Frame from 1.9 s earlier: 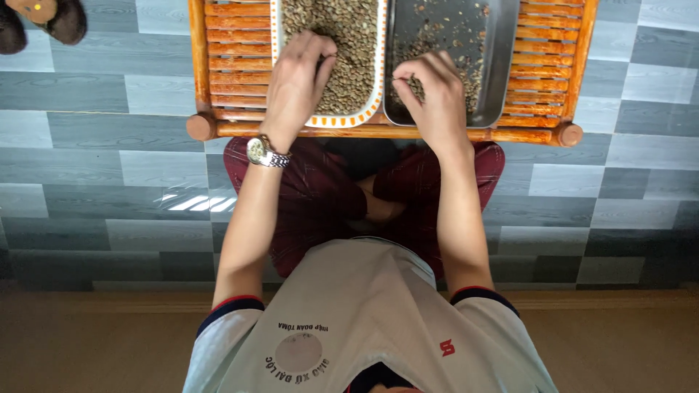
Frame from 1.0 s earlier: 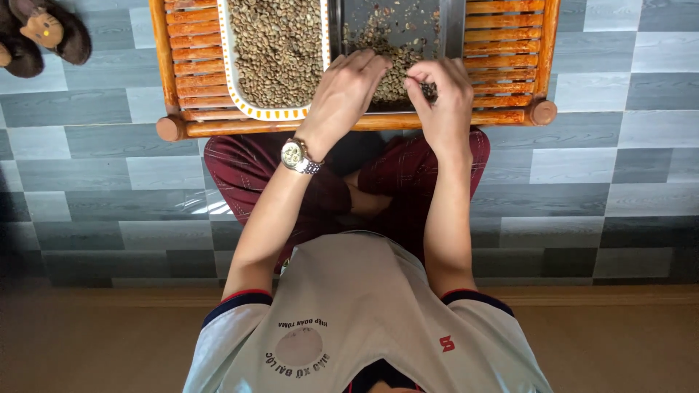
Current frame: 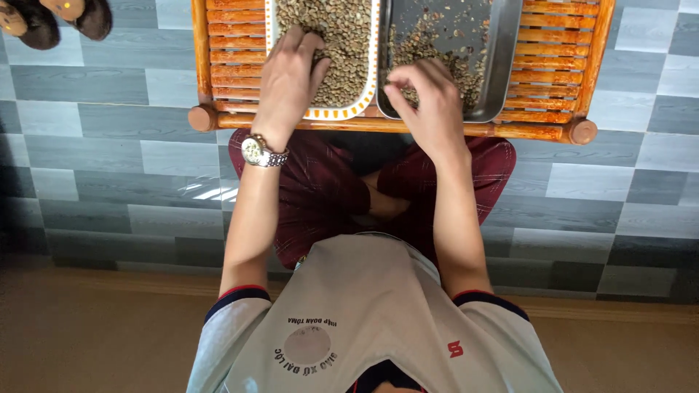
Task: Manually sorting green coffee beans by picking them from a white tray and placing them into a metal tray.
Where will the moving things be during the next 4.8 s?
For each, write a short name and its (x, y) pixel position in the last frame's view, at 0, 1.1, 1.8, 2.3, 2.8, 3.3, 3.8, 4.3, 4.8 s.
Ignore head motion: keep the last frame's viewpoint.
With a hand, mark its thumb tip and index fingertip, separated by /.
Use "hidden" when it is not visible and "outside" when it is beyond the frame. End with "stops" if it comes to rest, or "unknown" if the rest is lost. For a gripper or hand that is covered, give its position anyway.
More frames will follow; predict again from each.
green coffee bean: hidden hidden (316, 44) (343, 48) (429, 73) hidden hidden hidden hidden
green coffee bean: hidden hidden (302, 44) (310, 44) (324, 45) (354, 54) (453, 77) hidden hidden
left hand: (325, 59)/(318, 46) (302, 48)/(298, 40) (299, 51)/(297, 39) (304, 50)/(307, 38) (320, 48)/(320, 46) (348, 54)/(352, 51) (444, 80)/(448, 71) (325, 63)/(323, 53) (300, 51)/(293, 22)
right hand: (389, 85)/(393, 80) (321, 49)/(319, 42) (320, 48)/(315, 41) (345, 53)/(341, 45) (428, 78)/(428, 69) (450, 85)/(458, 71) (461, 86)/(466, 71) (437, 88)/(442, 75) (390, 92)/(392, 79)

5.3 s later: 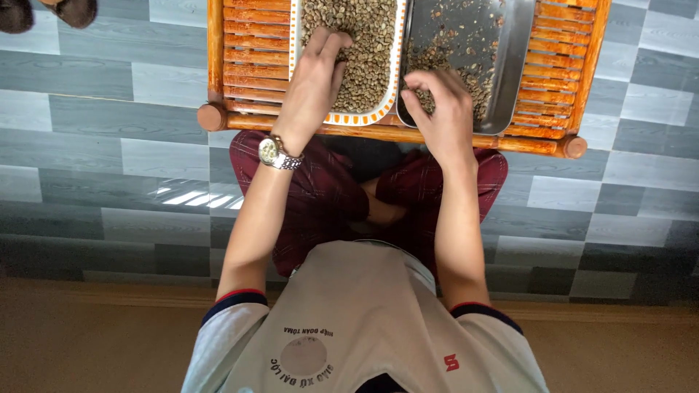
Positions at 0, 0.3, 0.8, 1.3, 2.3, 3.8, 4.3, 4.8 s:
green coffee bean: hidden hidden hidden hidden hidden (343, 52) (394, 64) (454, 83)
left hand: (337, 63)/(350, 41) (337, 60)/(346, 37) (336, 57)/(341, 31) (334, 57)/(339, 32) (334, 60)/(340, 29) (326, 57)/(339, 20) (330, 54)/(340, 29) (335, 48)/(340, 32)
right hand: (406, 92)/(407, 79) (364, 66)/(365, 52) (350, 56)/(354, 43) (348, 56)/(350, 47) (437, 82)/(443, 63) (345, 55)/(346, 49) (393, 69)/(392, 58) (452, 91)/(453, 75)

